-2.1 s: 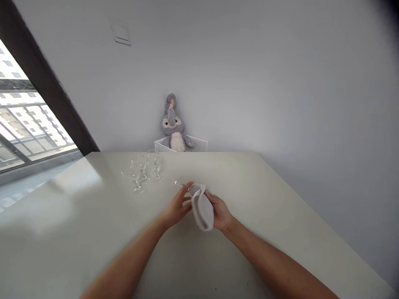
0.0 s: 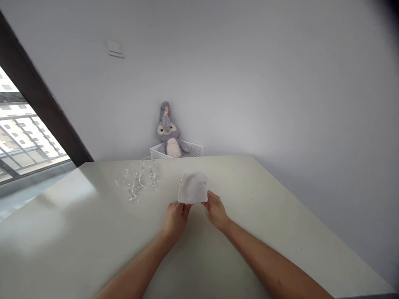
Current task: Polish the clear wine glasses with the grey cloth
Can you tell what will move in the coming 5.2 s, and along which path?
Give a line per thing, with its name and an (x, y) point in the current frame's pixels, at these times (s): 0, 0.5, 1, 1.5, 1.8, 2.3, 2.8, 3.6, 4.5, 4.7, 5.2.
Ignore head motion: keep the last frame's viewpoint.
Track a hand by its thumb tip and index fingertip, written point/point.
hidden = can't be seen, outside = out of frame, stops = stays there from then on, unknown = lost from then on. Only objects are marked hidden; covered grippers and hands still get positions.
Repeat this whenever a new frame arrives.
grey cloth: (193, 189) (192, 195) (199, 207) (196, 208) (193, 206) (187, 235) (185, 232) (185, 232) (198, 225) (213, 202) (193, 192)
clear wine glass: (194, 190) (195, 192) (198, 190) (176, 192) (176, 198) (182, 203) (231, 163) (235, 160) stops
clear wine glass: (139, 179) (139, 179) (139, 179) (139, 179) (139, 179) (139, 179) (139, 179) (139, 179) (152, 174) (169, 176) (187, 190)
left hand: (190, 204)/(188, 208) (188, 204)/(192, 205) (189, 201)/(196, 195) (174, 192)/(170, 183) (181, 200)/(173, 187) (189, 209)/(177, 191) (197, 210)/(197, 200) (167, 193)/(165, 190) (146, 179)/(154, 178) (162, 178)/(164, 179) (185, 191)/(184, 185)
right hand: (208, 189)/(198, 189) (195, 205)/(191, 203) (196, 208)/(192, 199) (206, 200)/(198, 191) (195, 205)/(187, 202) (201, 206)/(191, 197) (228, 168)/(227, 172) (229, 173)/(227, 173) (205, 204)/(208, 212) (223, 185)/(223, 193) (191, 203)/(188, 200)

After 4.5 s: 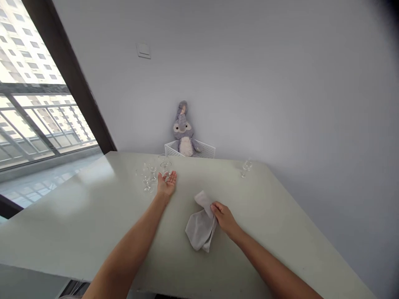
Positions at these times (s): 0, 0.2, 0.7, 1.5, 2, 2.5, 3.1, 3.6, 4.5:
grey cloth: (202, 223) (218, 206) (201, 194) (208, 215) (214, 209) (230, 219) (226, 212) (222, 199) (216, 196)
clear wine glass: (165, 170) (180, 174) (195, 190) (202, 198) (205, 203) (223, 207) (227, 213) (226, 191) (208, 187)
left hand: (160, 173)/(167, 174) (174, 174)/(175, 176) (194, 191)/(193, 185) (204, 205)/(207, 190) (205, 201)/(210, 194) (209, 216)/(215, 208) (211, 219)/(208, 225) (209, 201)/(209, 200) (212, 190)/(203, 182)
right hand: (210, 205)/(212, 213) (231, 191)/(229, 198) (198, 202)/(195, 199) (216, 199)/(205, 206) (209, 221)/(208, 222) (231, 212)/(225, 216) (220, 230)/(214, 217) (237, 183)/(223, 188) (214, 204)/(210, 201)

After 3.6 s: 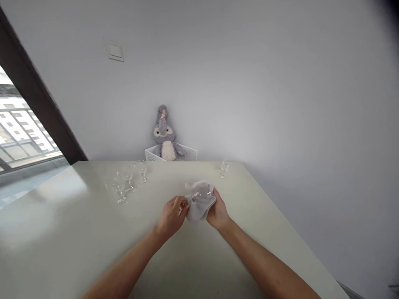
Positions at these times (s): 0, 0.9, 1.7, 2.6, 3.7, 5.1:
grey cloth: (199, 203) (195, 201) (186, 231) (186, 231) (182, 221) (177, 188)
clear wine glass: (201, 194) (185, 191) (198, 190) (228, 176) (225, 172) (225, 172)
clear wine glass: (142, 170) (142, 170) (142, 170) (142, 170) (150, 172) (169, 177)
left hand: (187, 206)/(187, 206) (189, 195)/(182, 187) (200, 202)/(190, 181) (174, 203)/(171, 195) (147, 174)/(151, 175) (169, 174)/(175, 167)
right hand: (213, 186)/(200, 192) (193, 209)/(190, 206) (201, 194)/(201, 195) (230, 184)/(231, 184) (180, 229)/(179, 230) (171, 195)/(170, 196)

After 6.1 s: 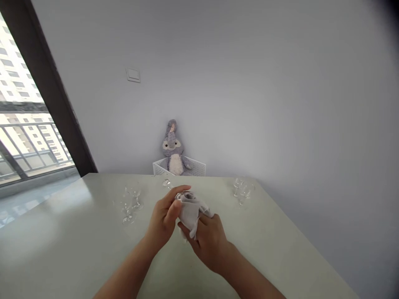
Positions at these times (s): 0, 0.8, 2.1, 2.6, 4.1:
grey cloth: (191, 213) (223, 184) (199, 192) (184, 205) (175, 260)
clear wine glass: (185, 200) (188, 188) (190, 188) (160, 181) (252, 207)
left hand: (183, 201)/(188, 187) (178, 198)/(180, 189) (190, 196)/(191, 183) (162, 179)/(159, 173) (107, 229)/(104, 226)
right hand: (185, 225)/(184, 226) (217, 195)/(214, 194) (194, 200)/(195, 192) (186, 223)/(178, 216) (253, 226)/(253, 230)

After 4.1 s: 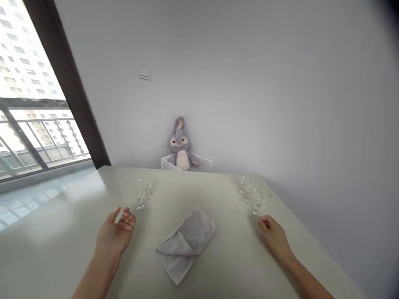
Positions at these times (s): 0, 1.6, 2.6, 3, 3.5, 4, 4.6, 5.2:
grey cloth: (185, 244) (206, 219) (204, 208) (203, 219) (222, 203) (232, 190) (227, 190) (224, 185)
clear wine glass: (138, 197) (174, 182) (194, 191) (197, 191) (210, 193) (206, 188) (211, 192) (218, 189)
left hand: (126, 214)/(123, 211) (170, 182)/(169, 178) (198, 196)/(201, 184) (197, 201)/(203, 185) (197, 202)/(200, 191) (188, 196)/(190, 194) (194, 201)/(195, 201) (202, 204)/(204, 199)
right hand: (258, 220)/(259, 224) (206, 199)/(202, 205) (201, 210)/(197, 218) (209, 204)/(202, 221) (219, 203)/(219, 211) (223, 207)/(218, 201) (233, 190)/(226, 175) (233, 181)/(224, 176)

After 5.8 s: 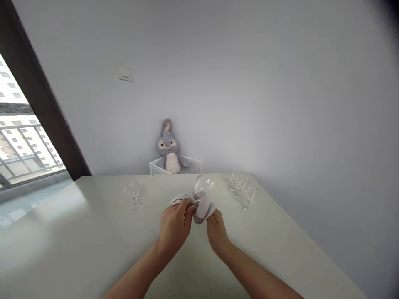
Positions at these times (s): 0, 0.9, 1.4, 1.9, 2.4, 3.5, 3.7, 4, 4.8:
grey cloth: (198, 208) (192, 261) (192, 261) (192, 261) (189, 257) (183, 216) (182, 196) (187, 209) (187, 218)
clear wine glass: (202, 189) (257, 211) (260, 209) (257, 209) stops
clear wine glass: (133, 194) (133, 194) (133, 194) (132, 197) (132, 195) (171, 194) (171, 193) (179, 194) (175, 205)
left hand: (191, 207)/(191, 208) (204, 218)/(206, 206) (164, 195)/(161, 192) (126, 206)/(129, 206) (126, 196)/(134, 195) (167, 195)/(168, 189) (169, 196)/(170, 189) (187, 208)/(184, 188) (179, 211)/(185, 196)
right hand: (203, 209)/(199, 216) (243, 215)/(244, 219) (252, 214)/(252, 213) (222, 232)/(220, 241) (191, 227)/(187, 231) (198, 196)/(192, 196) (184, 214)/(179, 195) (192, 207)/(189, 215) (187, 227)/(180, 227)

